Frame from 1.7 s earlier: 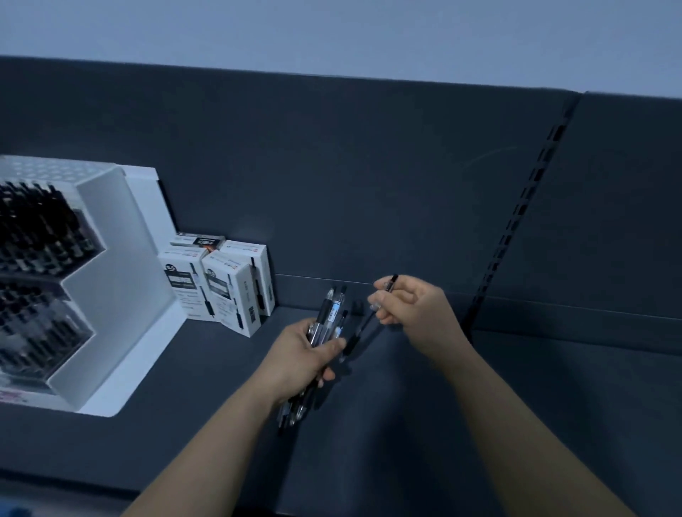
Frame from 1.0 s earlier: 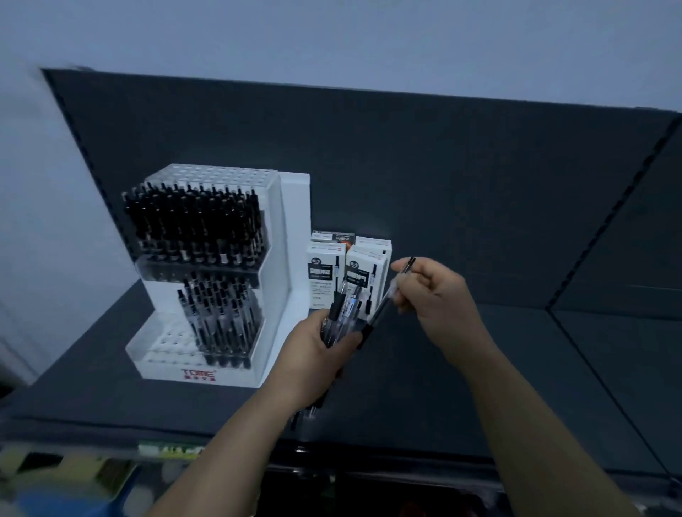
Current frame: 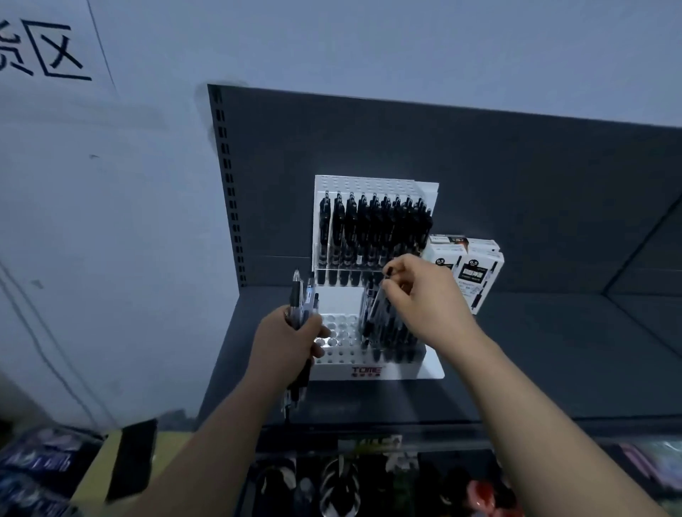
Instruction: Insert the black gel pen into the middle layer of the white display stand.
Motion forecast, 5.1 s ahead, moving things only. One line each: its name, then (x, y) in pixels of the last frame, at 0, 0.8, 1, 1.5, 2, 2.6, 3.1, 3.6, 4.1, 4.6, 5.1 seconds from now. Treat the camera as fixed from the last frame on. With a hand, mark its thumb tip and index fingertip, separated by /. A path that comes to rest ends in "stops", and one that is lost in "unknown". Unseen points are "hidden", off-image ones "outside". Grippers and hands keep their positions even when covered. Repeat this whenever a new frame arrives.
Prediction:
bunch of black gel pens: (299, 336) (309, 325) (315, 313) (288, 311) (289, 317) (290, 317) (298, 323) (287, 336) (285, 334) (305, 331) (281, 331)
black gel pen: hidden (339, 304) (340, 306) (366, 278) (355, 289) (350, 307) hidden hidden hidden hidden hidden
black gel pen: hidden hidden hidden hidden hidden hidden (332, 292) (356, 298) (351, 312) hidden hidden
black gel pen: hidden hidden hidden hidden hidden hidden hidden hidden hidden (333, 302) (367, 295)
left hand: (317, 315)/(317, 328) (334, 306)/(329, 313) (341, 301)/(337, 304) (303, 292)/(292, 321) (300, 300)/(299, 317) (301, 299)/(300, 320) (323, 295)/(325, 319) (300, 325)/(298, 330) (300, 309)/(302, 324) (332, 305)/(339, 323) (299, 307)/(300, 328)
right hand: (386, 277)/(384, 273) (367, 276)/(365, 280) (346, 277)/(340, 280) (382, 241)/(380, 244) (363, 256)/(363, 265) (354, 274)/(357, 284) (339, 266)/(335, 265) (367, 255)/(366, 252) (354, 280)/(353, 278) (338, 278)/(340, 285) (377, 259)/(380, 259)

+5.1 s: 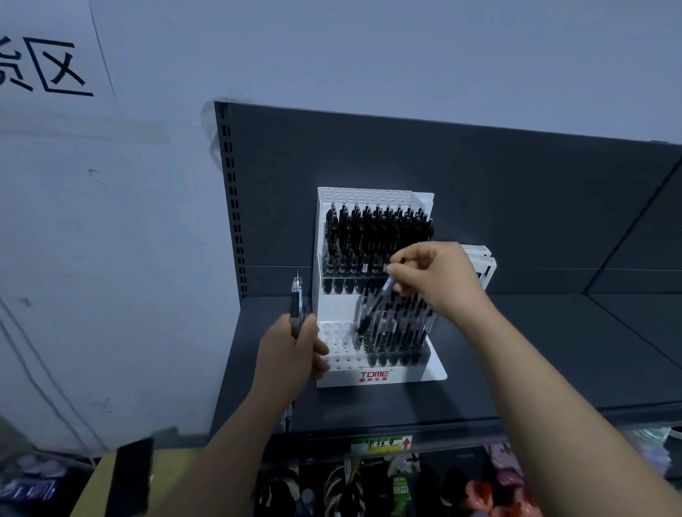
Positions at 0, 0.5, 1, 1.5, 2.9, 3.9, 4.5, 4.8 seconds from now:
bunch of black gel pens: (295, 339) (297, 345) (298, 344) (312, 336) (298, 341) (284, 340) (288, 332) (295, 303)
black gel pen: (378, 302) (362, 316) (359, 322) hidden hidden hidden hidden hidden
black gel pen: hidden hidden (319, 322) (346, 312) (366, 326) hidden hidden hidden
black gel pen: hidden hidden hidden hidden (322, 305) (364, 292) (351, 309) (347, 312)
left hand: (312, 316)/(314, 336) (311, 325)/(316, 342) (318, 323)/(327, 337) (333, 321)/(343, 328) (320, 315)/(326, 320) (294, 327)/(297, 334) (295, 318)/(301, 324) (301, 310)/(312, 313)
right hand: (387, 267)/(390, 266) (369, 284)/(363, 285) (359, 290)/(361, 291) (359, 283)/(362, 292) (367, 301)/(374, 313) (376, 263)/(369, 261) (354, 285)/(356, 281) (353, 278)/(350, 282)

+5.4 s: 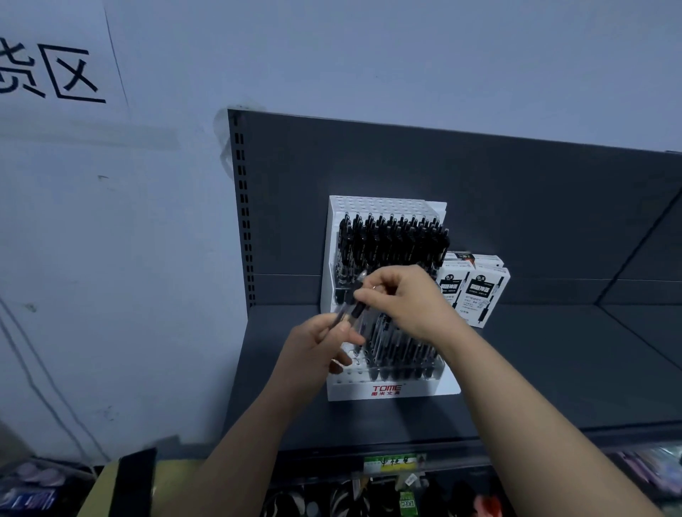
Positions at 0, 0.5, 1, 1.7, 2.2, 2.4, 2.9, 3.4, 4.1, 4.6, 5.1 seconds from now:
black gel pen: (355, 312) (347, 307) (392, 272) (366, 324) (364, 328) (364, 328) (363, 334) hidden hidden hidden hidden
black gel pen: hidden (314, 278) (312, 304) (318, 318) (332, 316) (332, 317) (326, 333) (373, 279) (376, 317) (368, 335) (367, 341)
left hand: (346, 321)/(359, 329) (329, 294)/(326, 291) (302, 314)/(320, 338) (307, 330)/(324, 345) (328, 329)/(335, 335) (318, 328)/(332, 343) (320, 338)/(323, 340) (335, 311)/(323, 288) (344, 362)/(330, 348) (341, 364)/(331, 346) (341, 367)/(332, 352)
right hand: (355, 292)/(359, 297) (351, 316)/(351, 312) (392, 262)/(397, 275) (370, 300)/(377, 304) (366, 308)/(371, 307) (366, 305)/(370, 303) (361, 307)/(363, 296) (367, 281)/(368, 274) (376, 303)/(386, 305) (367, 306)/(370, 310) (365, 320)/(372, 324)

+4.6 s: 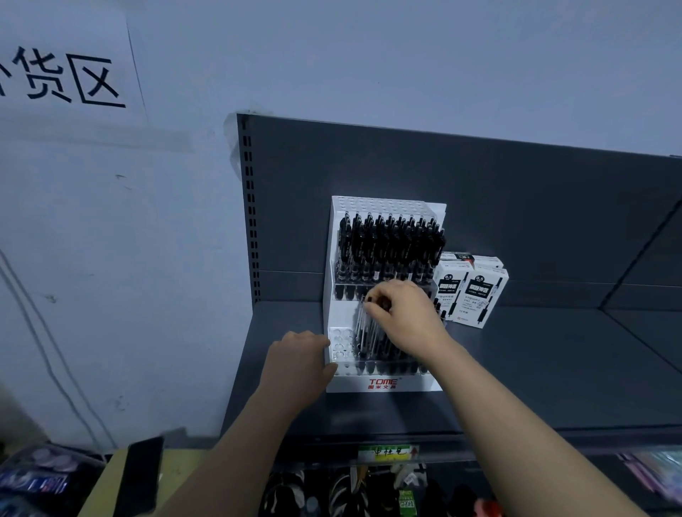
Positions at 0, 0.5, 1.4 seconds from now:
left hand: (338, 356)/(330, 339) (338, 358)/(331, 345) (343, 343)/(331, 331)
right hand: (364, 301)/(367, 304) (362, 314)/(368, 318) (450, 303)/(453, 286)

